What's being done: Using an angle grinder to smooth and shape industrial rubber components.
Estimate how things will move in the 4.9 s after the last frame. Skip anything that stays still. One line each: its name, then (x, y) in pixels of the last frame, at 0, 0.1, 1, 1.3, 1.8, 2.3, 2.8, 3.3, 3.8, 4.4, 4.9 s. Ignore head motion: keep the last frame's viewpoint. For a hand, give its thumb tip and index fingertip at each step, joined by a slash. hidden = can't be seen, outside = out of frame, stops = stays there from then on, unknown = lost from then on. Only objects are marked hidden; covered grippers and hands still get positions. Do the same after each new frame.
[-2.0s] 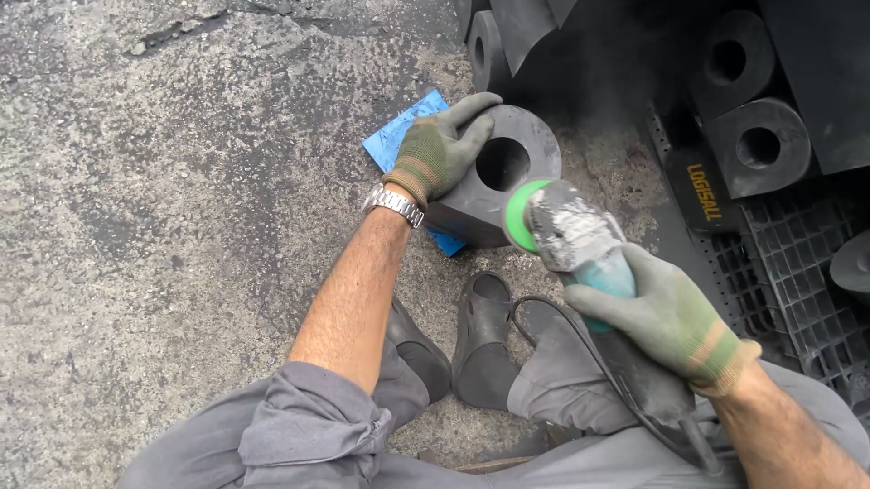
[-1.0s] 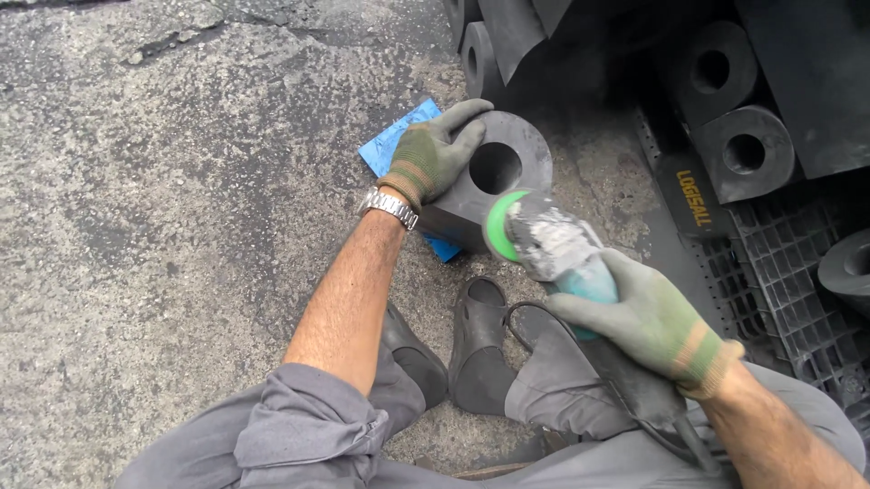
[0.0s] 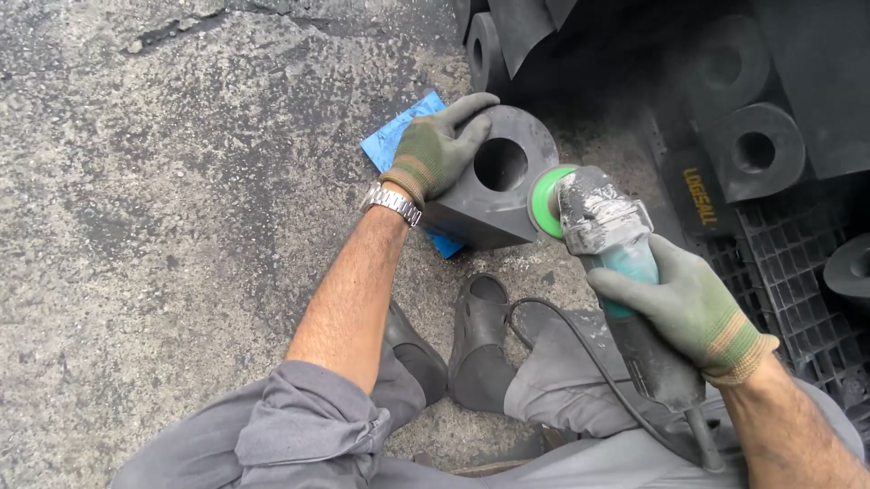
teal angle grinder with green disc: (624, 272) (622, 273) (624, 279) (619, 278) (618, 276) (607, 279) (628, 285) (624, 285) (622, 278) (653, 267) (622, 282)
right hand: (590, 276)/(604, 268) (586, 279)/(601, 269) (589, 287)/(606, 269) (586, 289)/(606, 272) (582, 291)/(601, 271) (573, 292)/(592, 270) (588, 294)/(607, 280) (585, 296)/(602, 283) (586, 289)/(602, 275) (628, 269)/(634, 255) (589, 289)/(602, 278)

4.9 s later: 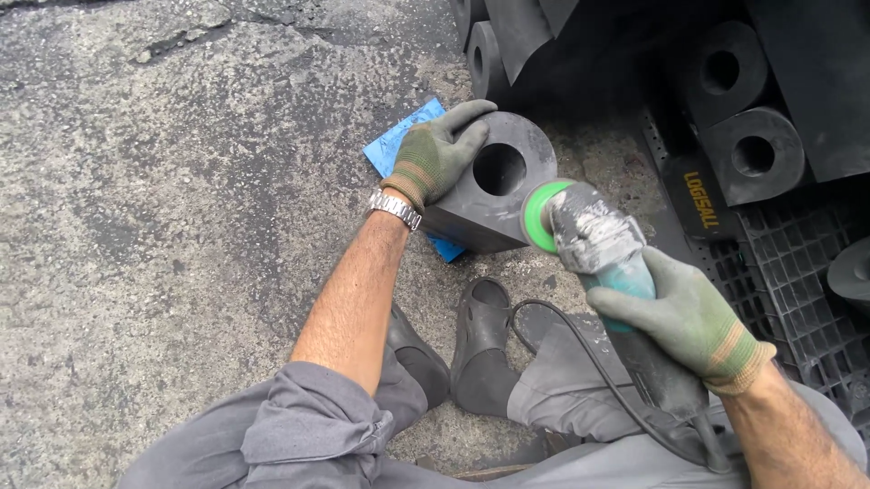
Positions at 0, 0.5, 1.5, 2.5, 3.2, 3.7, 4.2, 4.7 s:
teal angle grinder with green disc: (623, 284) (609, 308) (621, 278) (598, 285) (619, 308) (600, 283) (582, 279) (604, 275)
right hand: (589, 291)/(603, 281) (578, 321)/(588, 290) (582, 290)/(596, 276) (561, 299)/(581, 280) (580, 315)/(596, 298) (564, 300)/(580, 281) (555, 297)/(574, 270) (570, 284)/(588, 268)

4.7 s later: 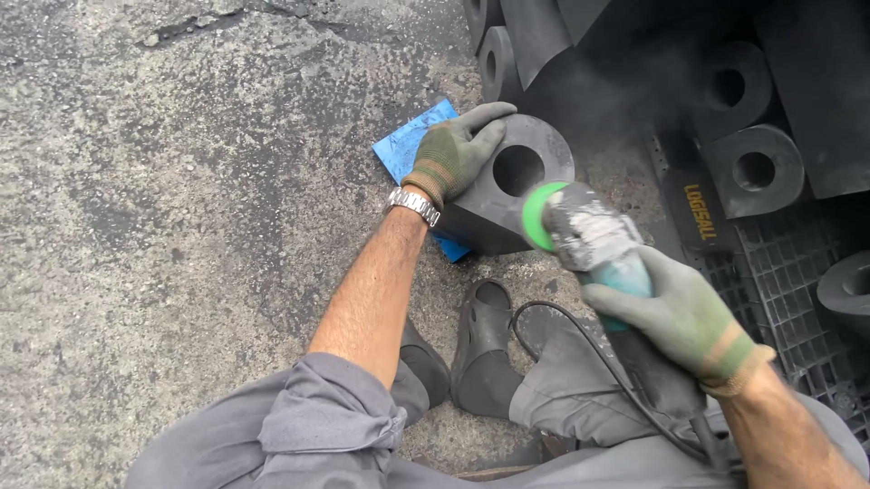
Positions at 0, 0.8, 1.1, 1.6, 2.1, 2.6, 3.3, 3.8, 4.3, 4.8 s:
teal angle grinder with green disc: (618, 281) (616, 278) (614, 278) (571, 265) (576, 258) (582, 256) (649, 272) (645, 290) (636, 294) (651, 298)
black D-shaped rubber block with hole: (507, 183) (510, 185) (511, 181) (506, 184) (509, 182) (509, 182) (502, 187) (499, 211) (506, 208) (507, 210)
left hand: (503, 122)/(511, 107) (504, 124)/(513, 109) (498, 122)/(511, 110) (485, 120)/(508, 110) (485, 115)/(508, 108) (487, 115)/(509, 108) (498, 161)/(506, 115) (520, 150)/(520, 142) (518, 113)/(517, 127) (519, 114)/(520, 133)
right hand: (586, 289)/(601, 274) (581, 285)/(597, 269) (580, 289)/(596, 272) (541, 283)/(558, 262) (550, 268)/(568, 255) (555, 264)/(570, 253) (627, 276)/(633, 260) (616, 292)/(627, 279) (601, 297)/(614, 288) (616, 299)/(626, 281)

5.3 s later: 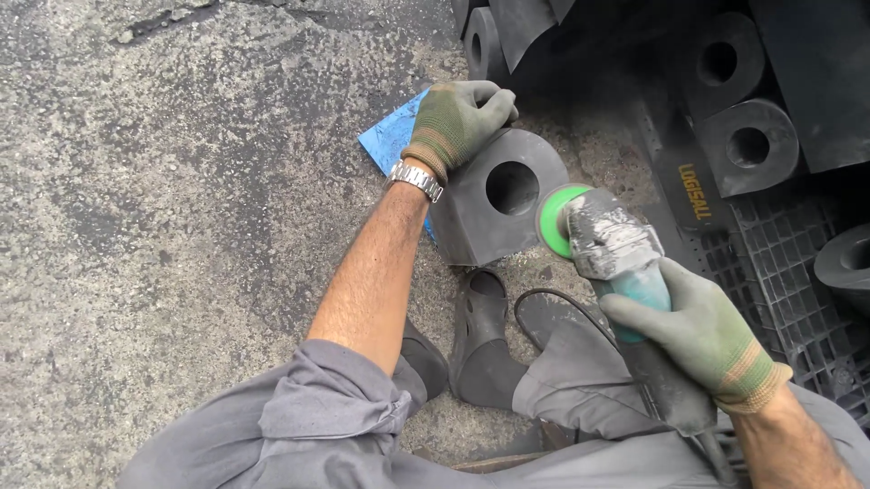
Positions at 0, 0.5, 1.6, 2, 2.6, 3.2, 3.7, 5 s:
teal angle grinder with green disc: (636, 295) (635, 298) (611, 301) (640, 270) (641, 263) (594, 289) (593, 298) (620, 287)
black D-shaped rubber block with hole: (499, 194) (498, 193) (498, 196) (496, 196) (499, 183) (482, 188) stops
left hand: (507, 95)/(507, 115) (505, 95)/(506, 117) (503, 92)/(507, 116) (499, 85)/(507, 111) (482, 167)/(447, 98) (478, 121)/(476, 97) stops
right hand: (601, 299)/(614, 288) (600, 306)/(613, 292) (577, 314)/(594, 296) (617, 275)/(622, 261) (617, 267)/(624, 257) (567, 301)/(583, 282) (565, 311)/(577, 288) (589, 297)/(601, 283)

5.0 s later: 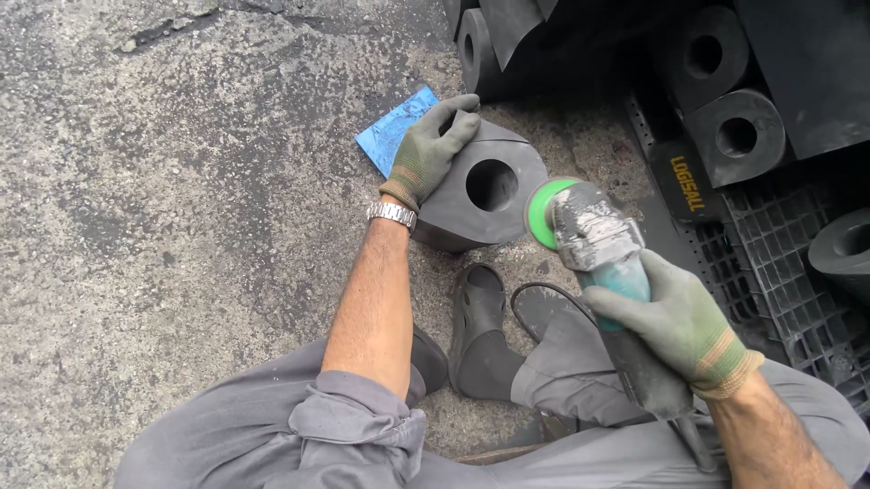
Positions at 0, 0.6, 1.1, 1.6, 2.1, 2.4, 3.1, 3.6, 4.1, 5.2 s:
teal angle grinder with green disc: (616, 283) (576, 280) (572, 283) (573, 284) (575, 289) (539, 209) (673, 273) (623, 292) (584, 288) (598, 291)
black D-shaped rubber block with hole: (481, 186) (483, 187) (483, 187) (489, 185) (490, 185) (477, 176) (497, 206) (480, 205) (481, 192) (483, 194)
left hand: (475, 118)/(473, 97) (475, 119)/(478, 104) (470, 119)/(476, 105) (456, 119)/(479, 116) (453, 127)/(471, 116) (449, 125)/(466, 112) (502, 203)/(470, 130) (494, 179)/(492, 133) (466, 105)/(476, 129) (473, 105)/(480, 134)
right hand: (585, 293)/(598, 279) (547, 291)/(561, 273) (542, 295)/(557, 278) (542, 296)/(558, 276) (543, 297)/(557, 268) (515, 226)/(534, 209) (662, 273)/(656, 259) (603, 296)/(611, 287) (561, 298)/(569, 279) (563, 295)/(576, 283)

